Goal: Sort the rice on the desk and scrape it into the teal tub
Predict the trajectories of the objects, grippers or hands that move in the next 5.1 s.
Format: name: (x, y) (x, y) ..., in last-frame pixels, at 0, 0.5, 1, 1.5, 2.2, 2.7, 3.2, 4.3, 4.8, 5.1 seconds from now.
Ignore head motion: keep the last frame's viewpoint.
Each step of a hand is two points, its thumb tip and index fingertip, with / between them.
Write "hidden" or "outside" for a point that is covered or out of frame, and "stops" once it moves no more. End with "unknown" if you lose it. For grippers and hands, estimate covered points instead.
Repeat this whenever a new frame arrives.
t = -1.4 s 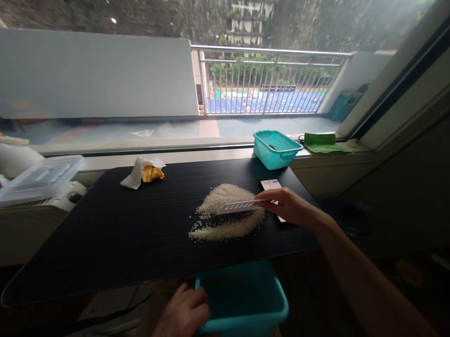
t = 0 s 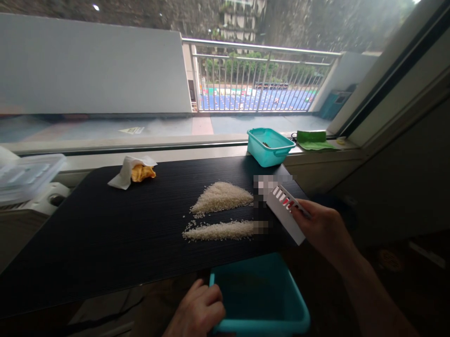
white slotted plastic scraper: (283, 211) (280, 209) (302, 224) (304, 240) (296, 222) (304, 247) (270, 219) (219, 234) (198, 226) (193, 238)
teal plastic tub: (259, 296) (258, 296) (271, 297) (285, 299) (277, 299) (279, 299) (274, 301) (253, 302) (245, 301) (245, 302)
portion of white rice: (226, 229) (226, 229) (226, 229) (226, 229) (226, 229) (226, 229) (226, 229) (217, 240) (214, 239) (213, 244)
left hand: (230, 328)/(217, 329) (225, 323)/(217, 328) (238, 325)/(230, 329) (250, 327)/(242, 331) (245, 330)/(234, 332) (247, 327)/(236, 330) (240, 327)/(232, 334) (220, 336)/(210, 334) (218, 329)/(207, 334) (214, 333)/(202, 333)
right hand: (293, 206)/(286, 204) (287, 207)/(281, 208) (318, 230)/(309, 225) (338, 253)/(322, 250) (322, 230)/(311, 228) (342, 259)/(325, 252) (298, 224)/(286, 222) (244, 235)/(231, 237) (220, 225)/(211, 230) (217, 234)/(206, 240)

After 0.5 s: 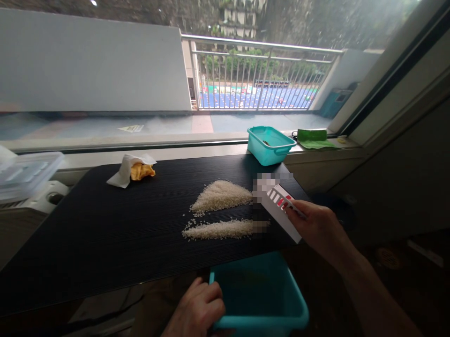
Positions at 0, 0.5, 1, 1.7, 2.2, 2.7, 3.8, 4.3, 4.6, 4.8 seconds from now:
white slotted plastic scraper: (280, 208) (302, 223) (304, 239) (296, 221) (304, 245) (270, 217) (218, 233) (198, 225) (193, 237) (194, 227)
teal plastic tub: (257, 294) (270, 295) (284, 297) (277, 297) (279, 298) (274, 299) (253, 300) (245, 299) (244, 300) (240, 300)
portion of white rice: (225, 228) (225, 228) (225, 228) (225, 228) (225, 228) (225, 228) (217, 239) (213, 237) (213, 243) (210, 239)
left hand: (224, 321)/(217, 326) (238, 323)/(230, 327) (249, 324)/(242, 329) (245, 328)/(233, 330) (247, 325)/(236, 328) (240, 325)/(232, 332) (219, 333)/(210, 332) (218, 327)/(206, 332) (214, 331)/(202, 331) (208, 333)/(199, 333)
right hand: (287, 206)/(281, 207) (319, 229)/(309, 224) (338, 252)/(322, 249) (322, 229)/(311, 226) (342, 258)/(325, 251) (298, 223)/(286, 221) (244, 234)/(231, 236) (220, 224)/(211, 229) (216, 233)/(206, 238) (216, 228)/(205, 232)

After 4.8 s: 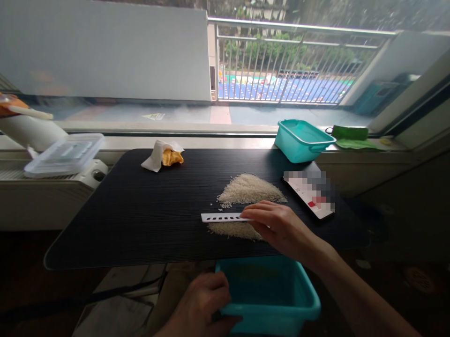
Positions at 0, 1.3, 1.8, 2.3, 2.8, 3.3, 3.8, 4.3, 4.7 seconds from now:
white slotted plastic scraper: (228, 217) (346, 246) (351, 262) (347, 263) (333, 256) (336, 233) (349, 249) (336, 230) (345, 250)
teal plastic tub: (266, 294) (307, 294) (306, 295) (305, 296) (303, 296) stops
left hand: (233, 317)/(227, 317) (269, 303)/(265, 308) (269, 306)/(266, 309) (267, 306)/(263, 310) (265, 308)/(262, 312) (265, 305)/(263, 309) (265, 305)/(263, 311) (262, 305)/(260, 311) (265, 308)/(261, 311)
right hand: (250, 221)/(239, 223) (388, 262)/(366, 255) (403, 286)/(379, 276) (392, 280)/(369, 271) (376, 273)/(356, 270) (373, 246)/(355, 242) (397, 266)/(374, 260) (370, 240)/(351, 235) (386, 264)/(365, 260)

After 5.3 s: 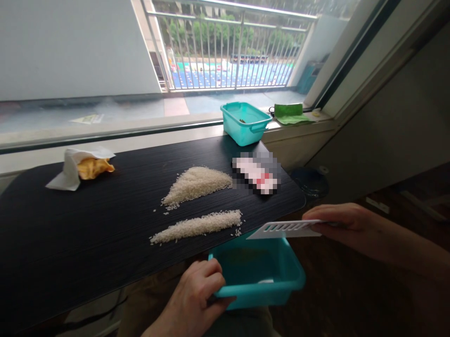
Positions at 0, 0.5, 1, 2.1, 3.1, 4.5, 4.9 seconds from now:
white slotted plastic scraper: (285, 229) (277, 208) (278, 220) (280, 204) (281, 215) stops
right hand: (310, 228)/(300, 230) (297, 209)/(288, 209) (303, 221)/(292, 220) (302, 206)/(293, 206) (307, 218)/(295, 216) (298, 212)/(287, 208) (298, 211)/(287, 208)

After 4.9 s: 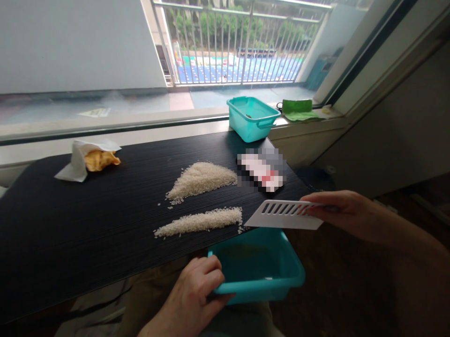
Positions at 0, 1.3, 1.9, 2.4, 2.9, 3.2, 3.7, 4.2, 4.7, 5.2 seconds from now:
white slotted plastic scraper: (285, 213) (281, 209) (280, 217) (273, 214) (275, 195) (279, 209) (278, 206) (230, 193) (213, 219) (202, 217)
teal plastic tub: (257, 265) (255, 264) (255, 265) (254, 265) (255, 264) (254, 264) (255, 265) (254, 265) (253, 270) (245, 273)
left hand: (223, 288)/(220, 296) (221, 288)/(219, 296) (220, 289)/(219, 296) (222, 290)/(218, 297) (223, 290)/(219, 297) (222, 290)/(218, 297) (222, 289)/(219, 297) (219, 294)/(216, 299) (220, 297)/(212, 303) (213, 304)/(203, 310)
right hand: (304, 210)/(293, 207) (300, 207)/(289, 204) (301, 213)/(289, 211) (295, 214)/(285, 212) (293, 194)/(285, 191) (299, 207)/(289, 206) (299, 207)/(288, 204) (252, 194)/(241, 192) (244, 218)/(228, 220) (229, 216)/(214, 217)

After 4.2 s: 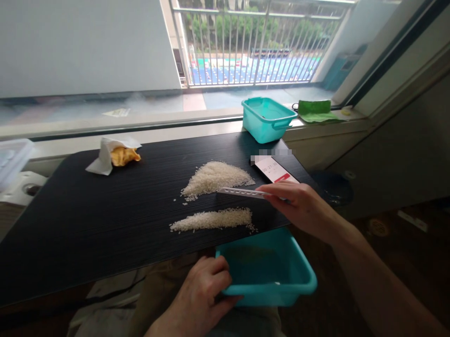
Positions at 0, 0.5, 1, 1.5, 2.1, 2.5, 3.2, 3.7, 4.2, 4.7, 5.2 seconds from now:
white slotted plastic scraper: (245, 193) (228, 217) (217, 215) (193, 224) (169, 231) (232, 205) (291, 231) (300, 237) (286, 218) (293, 232) (289, 234)
teal plastic tub: (265, 268) (264, 272) (256, 274) (245, 276) (226, 279) (242, 272) (276, 276) (276, 278) (273, 275) stops
portion of white rice: (213, 220) (210, 223) (213, 226) (206, 230) (199, 234) (212, 226) stops
left hand: (228, 292)/(226, 297) (230, 296)/(222, 301) (223, 302)/(214, 306) (216, 303)/(207, 303) (196, 309)/(185, 312) (211, 300)/(204, 303) (240, 296)/(236, 301) (241, 299)/(237, 305) stops
right hand: (267, 196)/(255, 193) (259, 218)/(242, 219) (245, 215)/(229, 215) (223, 224)/(207, 227) (194, 224)/(180, 230) (260, 207)/(245, 205) (330, 244)/(310, 238) (346, 253)/(325, 248) (322, 226)/(305, 223) (336, 247)/(316, 241) (331, 245)/(311, 241)

